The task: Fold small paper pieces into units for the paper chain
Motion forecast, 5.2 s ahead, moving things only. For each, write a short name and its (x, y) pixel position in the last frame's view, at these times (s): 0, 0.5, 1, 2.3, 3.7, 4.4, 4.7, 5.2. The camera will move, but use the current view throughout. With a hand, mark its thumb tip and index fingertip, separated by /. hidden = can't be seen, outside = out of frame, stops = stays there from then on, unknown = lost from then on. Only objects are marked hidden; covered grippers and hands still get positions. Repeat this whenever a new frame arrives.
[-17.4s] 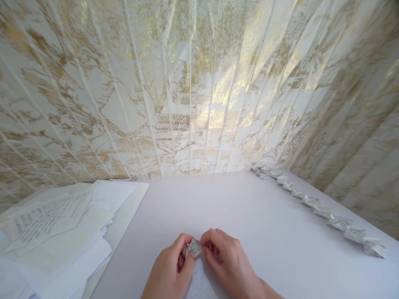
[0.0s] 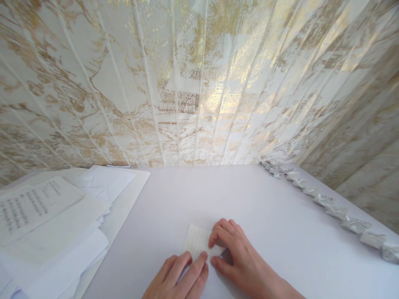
small off-white paper piece with writing on one side: (199, 243) (200, 245) (197, 253) (193, 249) (191, 244) (192, 239) (191, 242) (197, 238)
right hand: (222, 258)/(213, 251) (230, 242)/(222, 242) (215, 267)/(208, 252) (203, 279)/(192, 261) (193, 268)/(192, 257) (191, 259)/(194, 260) (198, 260)/(198, 266) (210, 256)/(201, 259)

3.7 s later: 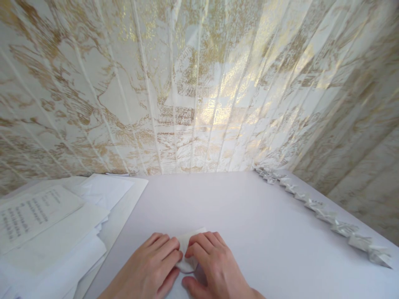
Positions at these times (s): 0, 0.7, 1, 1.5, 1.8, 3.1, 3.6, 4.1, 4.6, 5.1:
small off-white paper piece with writing on one side: (186, 249) (188, 245) (186, 248) (193, 243) (193, 242) (189, 246) (183, 246) (188, 249) (186, 246) (191, 252)
left hand: (172, 265)/(180, 269) (173, 260)/(178, 268) (168, 259)/(176, 269) (181, 246)/(182, 255) (180, 244)/(183, 253) unknown
right hand: (188, 274)/(187, 262) (186, 264)/(189, 265) (193, 265)/(193, 271) (205, 260)/(195, 264) (200, 268)/(195, 271) (198, 269)/(193, 265) (182, 275)/(173, 257) (200, 285)/(205, 283) (217, 252)/(194, 243) (215, 261)/(192, 245)

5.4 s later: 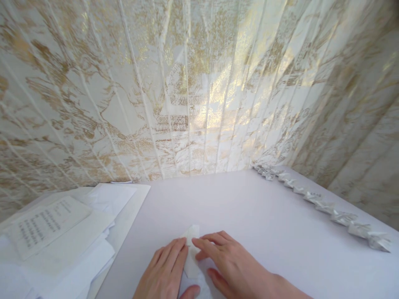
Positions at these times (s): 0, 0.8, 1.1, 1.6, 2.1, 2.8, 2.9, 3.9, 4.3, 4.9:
small off-white paper piece with writing on one side: (192, 252) (187, 247) (179, 248) (178, 256) (176, 260) (179, 257) (181, 256) (190, 236) (192, 237) (189, 233)
left hand: (194, 283)/(189, 251) (178, 260)/(184, 261) (173, 258)/(170, 267) (171, 259)/(169, 262) (162, 265)/(169, 256) (159, 268)/(176, 252) (159, 267)/(177, 251) (189, 235)/(187, 236) (181, 248)/(188, 246) (179, 235)/(175, 244)
right hand: (216, 266)/(191, 242) (199, 263)/(193, 253) (187, 251)/(189, 255) (189, 248)/(185, 244) (195, 251)/(183, 246) (201, 247)/(188, 236) (208, 243)/(194, 233) (206, 237)/(203, 237) (217, 244)/(198, 241) (202, 232)/(205, 237)

